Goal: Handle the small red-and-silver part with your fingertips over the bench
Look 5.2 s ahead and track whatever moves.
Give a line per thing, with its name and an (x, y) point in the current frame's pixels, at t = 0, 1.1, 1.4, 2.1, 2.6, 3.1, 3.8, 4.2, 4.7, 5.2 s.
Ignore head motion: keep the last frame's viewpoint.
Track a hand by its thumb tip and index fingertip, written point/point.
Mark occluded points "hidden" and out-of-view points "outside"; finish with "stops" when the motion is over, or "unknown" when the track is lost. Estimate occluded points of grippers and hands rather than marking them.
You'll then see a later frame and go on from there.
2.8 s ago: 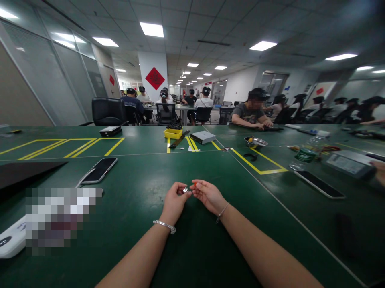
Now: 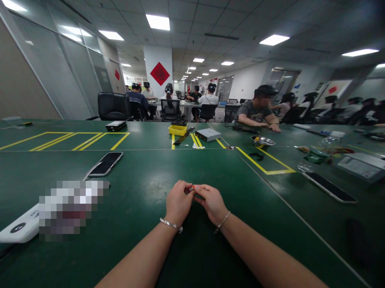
small silver and dark red switch body: (188, 190) (265, 192) (282, 193) hidden hidden hidden (187, 184) (188, 185) (192, 184) (191, 185)
small red plastic cap: (192, 188) (267, 189) (283, 190) (283, 190) (283, 190) (283, 190) hidden hidden (205, 186) (204, 187)
left hand: (193, 191)/(192, 189) (190, 185)/(188, 183) (190, 186)/(190, 181) (194, 190)/(195, 187) (194, 191)/(196, 190) (200, 198)/(197, 190) (189, 186)/(190, 181) (192, 186)/(191, 181) (191, 182)/(195, 186) (195, 188)/(194, 182)
right hand: (196, 187)/(195, 189) (283, 189)/(280, 188) (242, 175)/(238, 171) (274, 181)/(287, 183) (279, 189)/(278, 188) (219, 181)/(217, 183) (270, 183)/(272, 181) (262, 183)/(259, 183) (204, 183)/(203, 187) (204, 183)/(201, 186)

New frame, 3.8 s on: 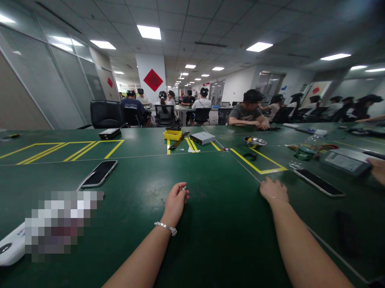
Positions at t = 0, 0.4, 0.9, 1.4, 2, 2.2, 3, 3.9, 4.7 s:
small silver and dark red switch body: (183, 189) (185, 190) (189, 189) (188, 190) (194, 192) (194, 194) (187, 193) (186, 193) hidden
small red plastic cap: hidden hidden (200, 189) (199, 191) (198, 189) (196, 191) (191, 190) (191, 190) hidden
left hand: (185, 190)/(186, 185) (189, 191)/(188, 185) (187, 186)/(191, 190) (191, 193)/(190, 186) (195, 194)/(195, 194) (195, 195)/(195, 195) (191, 194)/(191, 193) (189, 194)/(191, 190) (189, 193)/(190, 190)
right hand: (264, 182)/(266, 181) (257, 183)/(254, 182) (200, 186)/(200, 190) (200, 187)/(198, 190) (197, 188)/(198, 189) (195, 189)/(197, 192) (193, 190)/(189, 192) (193, 192)/(189, 188) unknown

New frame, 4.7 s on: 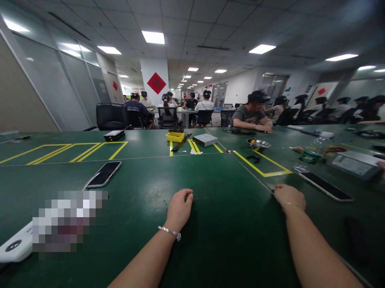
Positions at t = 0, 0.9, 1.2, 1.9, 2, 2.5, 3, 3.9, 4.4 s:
small silver and dark red switch body: hidden (280, 194) hidden hidden hidden hidden hidden (194, 195) (194, 194)
small red plastic cap: hidden (279, 193) (279, 193) (279, 193) (279, 193) (279, 193) (252, 194) (199, 195) (201, 196)
left hand: (191, 195)/(192, 192) (193, 195)/(191, 187) (192, 198)/(192, 189) (193, 198)/(193, 190) (194, 199)/(193, 191) (197, 201)/(198, 196) (188, 194)/(192, 190) (194, 196)/(194, 197) (194, 195)/(194, 197)

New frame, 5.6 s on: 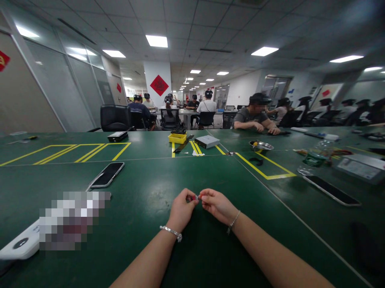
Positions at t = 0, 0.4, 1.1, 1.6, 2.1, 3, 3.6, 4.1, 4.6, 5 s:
small silver and dark red switch body: (195, 198) (194, 196) (196, 196) (197, 194) (197, 198) (193, 198) hidden hidden (279, 196) hidden
small red plastic cap: (200, 197) (200, 197) (202, 196) (202, 196) (200, 197) hidden hidden hidden (281, 195) hidden
left hand: (197, 200)/(195, 199) (191, 192)/(195, 207) (198, 200)/(195, 200) (196, 197)/(198, 195) (198, 200)/(198, 203) (196, 201)/(195, 205) (196, 202)/(196, 198) (196, 200)/(197, 200) (196, 200)/(196, 189) (198, 200)/(197, 191)
right hand: (202, 198)/(202, 195) (202, 193)/(201, 197) (203, 192)/(202, 193) (204, 192)/(202, 191) (200, 195)/(198, 194) (199, 201)/(195, 196) (240, 182)/(238, 182) (282, 193)/(284, 194) (199, 205)/(199, 190) (246, 182)/(252, 179)

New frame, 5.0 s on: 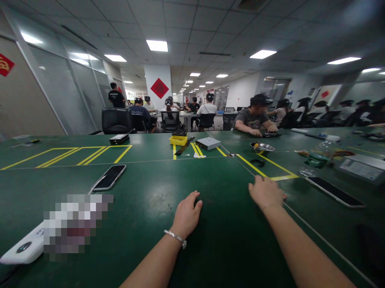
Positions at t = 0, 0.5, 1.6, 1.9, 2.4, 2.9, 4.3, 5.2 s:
left hand: (200, 203)/(200, 194) (200, 205)/(201, 197) (202, 201)/(204, 203) (203, 202)/(204, 201) (198, 198)/(201, 192) (199, 205)/(200, 198) (200, 202)/(200, 199) (199, 202)/(199, 202)
right hand: (249, 184)/(255, 181) (278, 196)/(277, 198) (258, 185)/(261, 180) (270, 193)/(267, 194) (219, 192)/(217, 190) (206, 197)/(204, 200) (203, 197)/(199, 198) (203, 198)/(198, 201)

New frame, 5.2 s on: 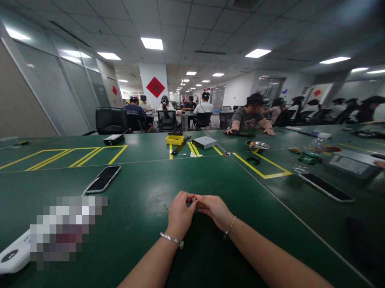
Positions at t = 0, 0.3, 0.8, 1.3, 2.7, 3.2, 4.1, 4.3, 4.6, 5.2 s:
small silver and dark red switch body: (193, 200) (197, 198) hidden hidden hidden hidden hidden (214, 188) (195, 203) (195, 201)
small red plastic cap: (195, 198) (199, 195) hidden hidden hidden hidden (270, 191) (270, 191) (270, 191) hidden
left hand: (195, 201)/(194, 201) (198, 204)/(197, 197) (196, 205)/(197, 206) (194, 202)/(195, 200) (198, 209)/(202, 203) (198, 209)/(201, 203) (200, 210)/(201, 202) (203, 212)/(201, 199) (198, 204)/(199, 202) (197, 201)/(199, 199)
right hand: (198, 197)/(194, 200) (199, 195)/(199, 194) (197, 198)/(197, 197) (268, 187)/(265, 186) (270, 188)/(274, 187) (269, 191)/(268, 192) (243, 183)/(240, 183) (215, 192)/(212, 189) (208, 193)/(206, 188) (260, 191)/(259, 193)

